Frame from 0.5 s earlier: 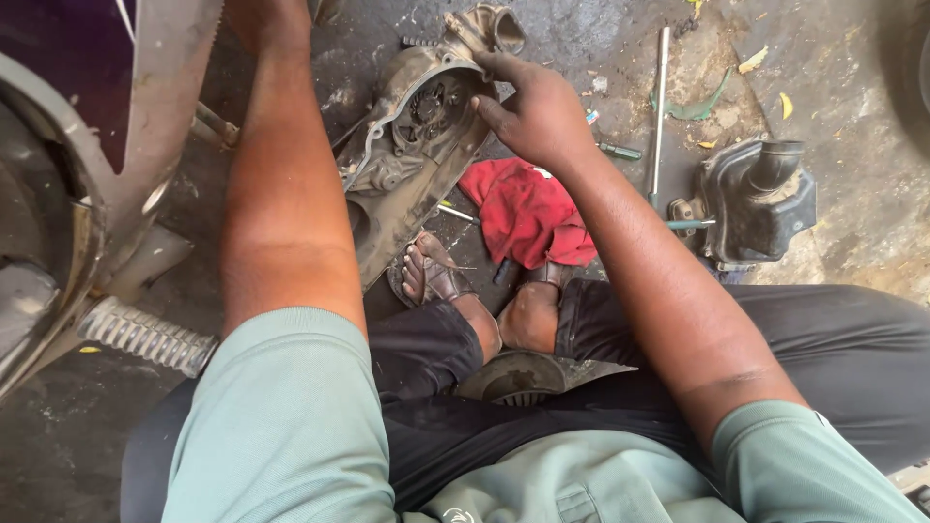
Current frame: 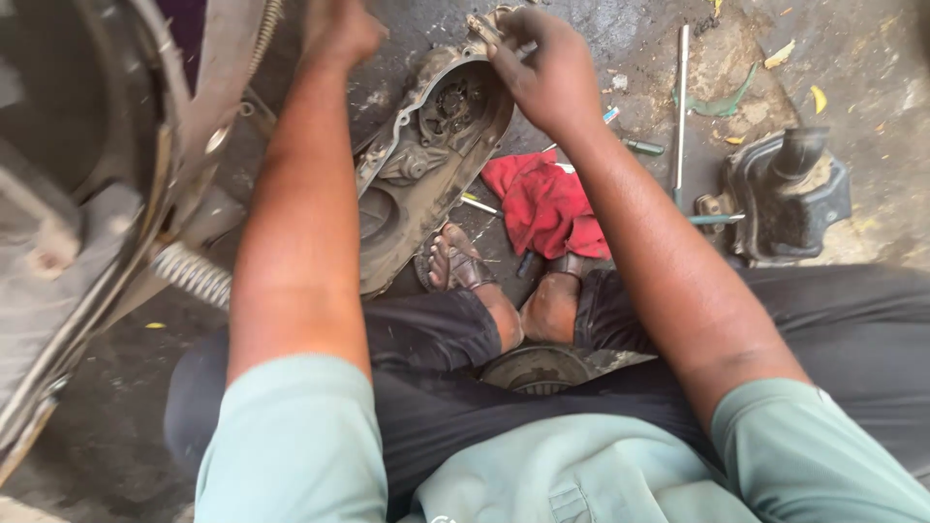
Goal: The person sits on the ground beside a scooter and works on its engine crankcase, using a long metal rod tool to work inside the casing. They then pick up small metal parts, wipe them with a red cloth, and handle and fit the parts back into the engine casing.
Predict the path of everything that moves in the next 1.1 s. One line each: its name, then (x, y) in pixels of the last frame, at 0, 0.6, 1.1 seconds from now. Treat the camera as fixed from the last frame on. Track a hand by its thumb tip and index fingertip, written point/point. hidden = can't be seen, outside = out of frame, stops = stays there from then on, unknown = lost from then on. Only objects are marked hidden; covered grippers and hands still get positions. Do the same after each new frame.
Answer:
small metal part: hidden (427, 37) (451, 41)
right hand: (493, 49)/(503, 20) (440, 51)/(441, 33) (449, 41)/(456, 38)

